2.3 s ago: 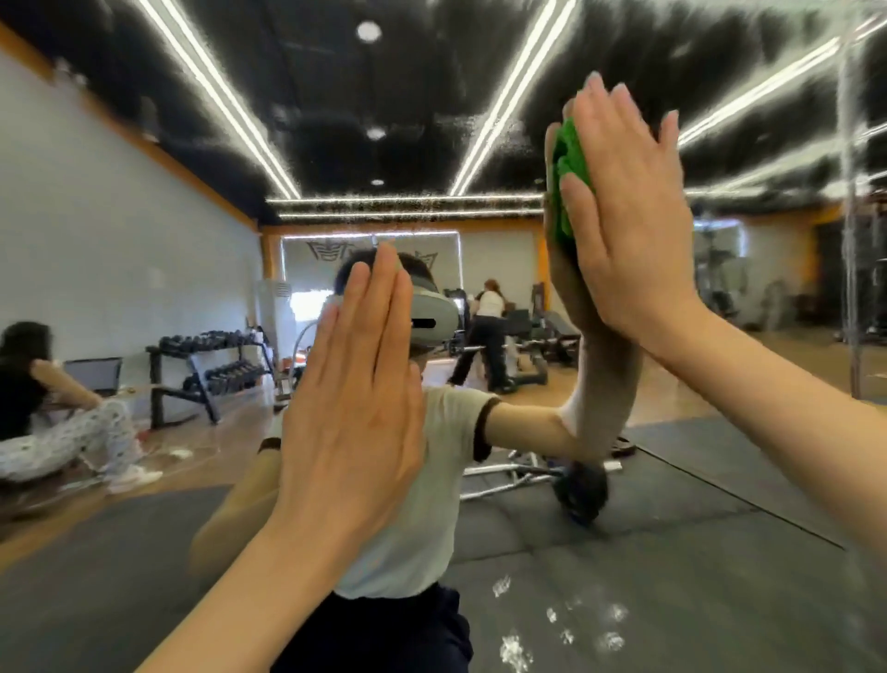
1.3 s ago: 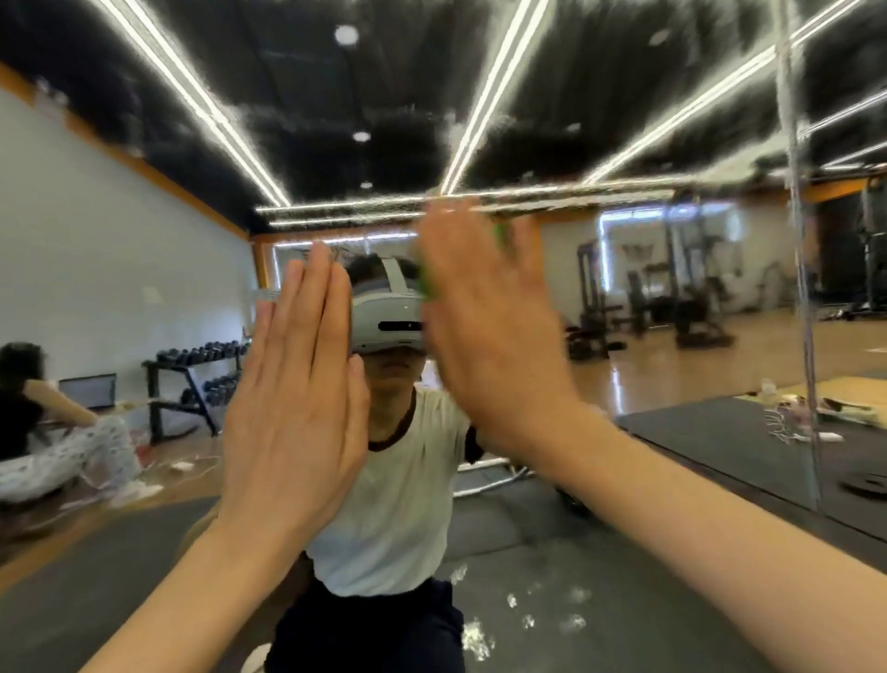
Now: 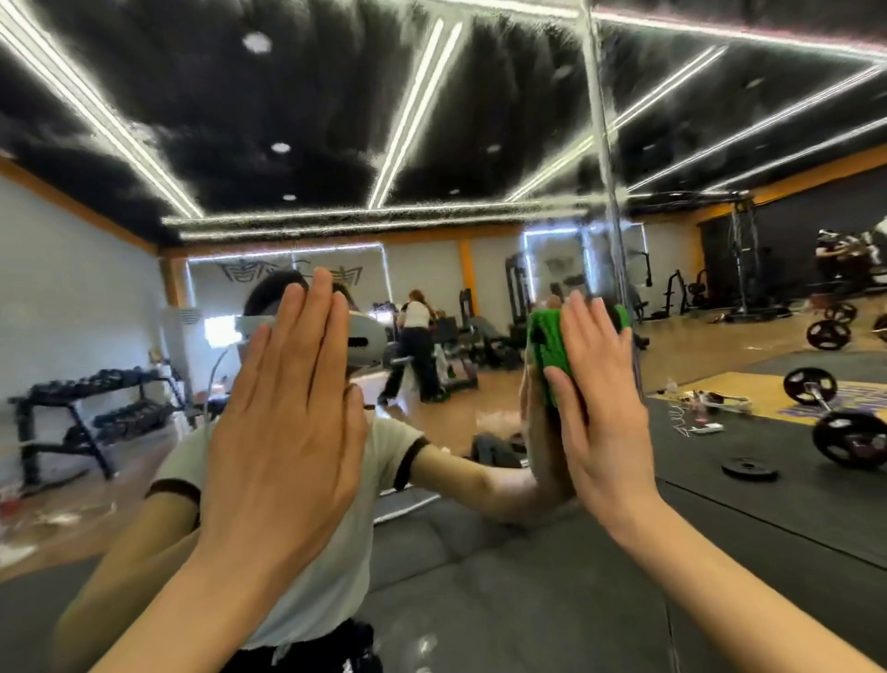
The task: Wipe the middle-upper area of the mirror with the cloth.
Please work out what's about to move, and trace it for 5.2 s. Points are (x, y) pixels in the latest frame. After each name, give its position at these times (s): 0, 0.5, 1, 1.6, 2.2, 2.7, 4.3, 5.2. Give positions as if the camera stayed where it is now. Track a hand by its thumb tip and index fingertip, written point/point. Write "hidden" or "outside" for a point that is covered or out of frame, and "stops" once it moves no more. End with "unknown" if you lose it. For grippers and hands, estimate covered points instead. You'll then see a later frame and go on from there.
green cloth with black stripe: (579, 350) (614, 441) (635, 511) (632, 522) (600, 426) (553, 445) (448, 387) (314, 625)
left hand: (350, 375)/(325, 282) (396, 373)/(374, 278) (395, 381)/(385, 289) (398, 379)/(371, 282) (314, 519)/(307, 410) (297, 528)/(277, 428) (135, 653)/(97, 544) (127, 652)/(83, 539)
right hand: (557, 359)/(574, 296) (590, 456)/(589, 392) (609, 526)/(617, 459) (599, 535)/(600, 470) (569, 440)/(567, 377) (517, 448)/(518, 379) (417, 396)/(430, 325) (282, 657)/(239, 593)

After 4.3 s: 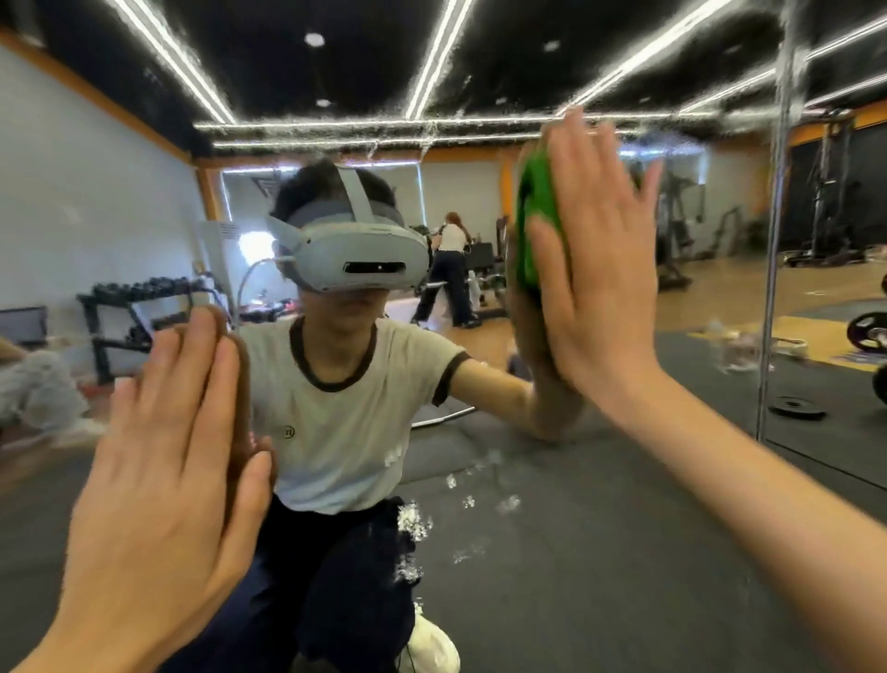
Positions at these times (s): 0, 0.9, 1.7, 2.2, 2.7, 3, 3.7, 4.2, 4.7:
green cloth with black stripe: (575, 208) (425, 434) (329, 262) (256, 263) (213, 263) (157, 466) outside outside outside
left hand: (260, 439)/(218, 339) (258, 432)/(212, 322) (130, 483)/(81, 374) (112, 502)/(49, 382) (25, 509)/outside (21, 509)/outside outside outside outside
right hand: (542, 215)/(561, 134) (389, 463)/(356, 394) (285, 278)/(298, 179) (211, 282)/(218, 179) (160, 271)/(162, 167) (136, 495)/(61, 420) outside outside outside

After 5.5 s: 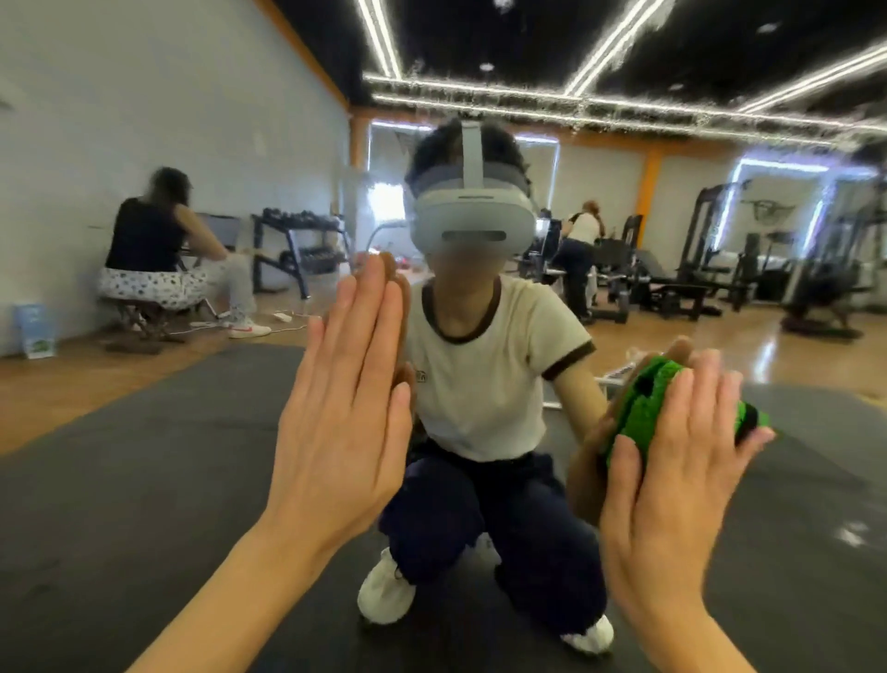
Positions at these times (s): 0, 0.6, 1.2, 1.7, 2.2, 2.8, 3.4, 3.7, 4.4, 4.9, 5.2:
green cloth with black stripe: (682, 423) (431, 407) (335, 280) (305, 202) (215, 158) (273, 331) (259, 397) (224, 267) (239, 232) (121, 164) (89, 277)
left hand: (398, 369)/(377, 272) (293, 359)/(250, 269) (293, 353)/(245, 267) (261, 366)/(214, 271) (156, 367)/(82, 279) (160, 365)/(86, 277) (114, 364)/(51, 274) (73, 325)/outside (72, 321)/outside outside outside
right hand: (633, 429)/(692, 357) (393, 439)/(378, 347) (308, 312)/(292, 224) (285, 249)/(265, 149) (197, 207)/(158, 98) (258, 373)/(213, 289) (261, 446)/(189, 376) (207, 317)/(164, 221) (209, 259)/(189, 162) (94, 209)/(51, 99) (74, 314)/(11, 224)

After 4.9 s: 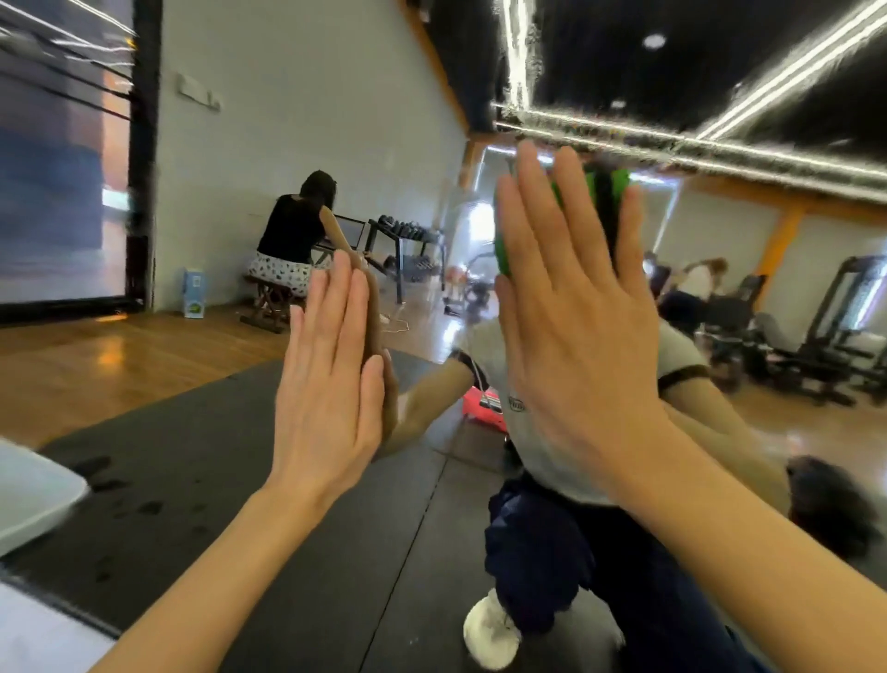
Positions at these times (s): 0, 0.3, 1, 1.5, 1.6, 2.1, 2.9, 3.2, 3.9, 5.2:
green cloth with black stripe: (564, 225) (484, 315) (504, 364) (519, 369) (474, 513) (502, 531) (632, 440) (605, 556) (690, 490) (785, 593)
left hand: (372, 344)/(345, 267) (371, 346)/(345, 268) (388, 417)/(370, 341) (375, 456)/(366, 383) (376, 454)/(366, 379) (410, 474)/(397, 398) (504, 446)/(495, 366) (506, 450)/(520, 376) (578, 477)/(589, 398) (616, 510)/(639, 433)
right hand: (515, 259)/(529, 163) (456, 345)/(441, 261) (472, 401)/(470, 320) (469, 398)/(480, 322) (452, 551)/(419, 490) (485, 564)/(451, 502) (572, 447)/(606, 375) (565, 581)/(562, 512) (628, 497)/(665, 436) (700, 589)/(762, 531)

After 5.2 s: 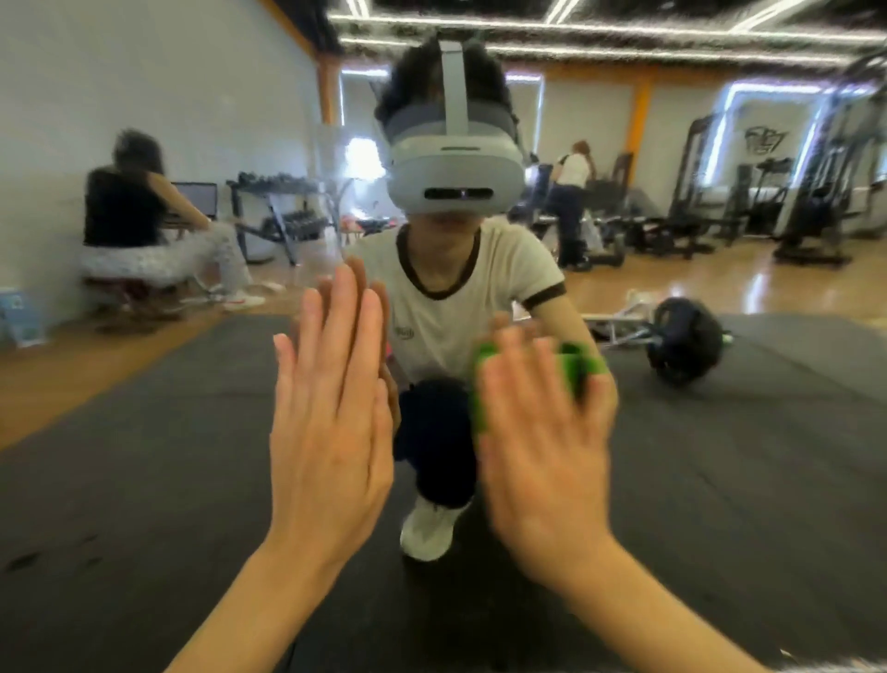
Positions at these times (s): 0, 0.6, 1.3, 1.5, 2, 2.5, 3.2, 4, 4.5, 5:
green cloth with black stripe: (538, 389) (507, 426) (802, 369) (587, 254) (765, 283) (786, 208) (763, 429) outside outside outside
left hand: (375, 368)/(356, 276) (403, 379)/(387, 289) (458, 368)/(438, 275) (531, 332)/(488, 235) (591, 317)/(599, 222) (598, 323)/(599, 224) (609, 328)/(601, 229) (692, 363)/(715, 256) (774, 361)/(788, 265) (762, 364)/(799, 264)
right hand: (485, 416)/(497, 337) (490, 471)/(465, 414) (750, 367)/(799, 294) (531, 284)/(543, 191) (693, 313)/(741, 222) (733, 239)/(753, 152) (713, 463)/(717, 412) (849, 280)/outside outside outside

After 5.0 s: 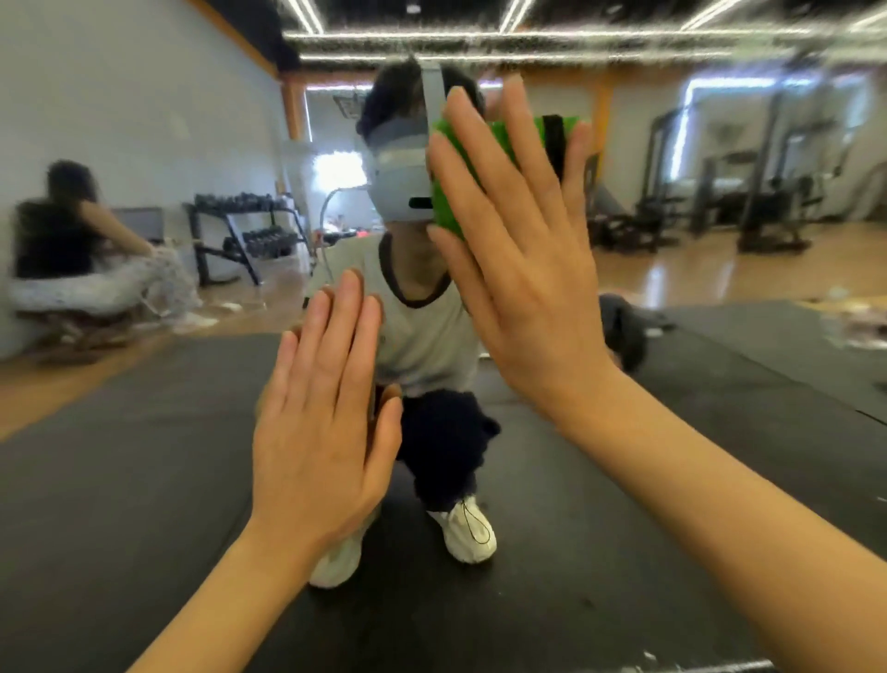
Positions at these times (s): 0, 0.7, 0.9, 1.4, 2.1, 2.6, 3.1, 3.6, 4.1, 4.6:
green cloth with black stripe: (506, 178) (696, 329) (571, 364) (696, 406) (630, 405) (611, 421) (641, 446) (645, 460) (703, 440) (670, 453)
left hand: (390, 382)/(360, 282) (386, 386)/(353, 282) (384, 386)/(360, 284) (447, 416)/(429, 314) (465, 366)/(431, 286) (466, 363)/(432, 286) (469, 366)/(435, 284) (471, 370)/(437, 286) stops
right hand: (456, 201)/(466, 127) (663, 338)/(716, 265) (538, 371)/(598, 308) (654, 407)/(731, 357) (588, 418)/(606, 355) (581, 446)/(588, 387) (614, 456)/(618, 399) (609, 468)/(626, 414) (659, 448)/(680, 388) (629, 461)/(637, 404)

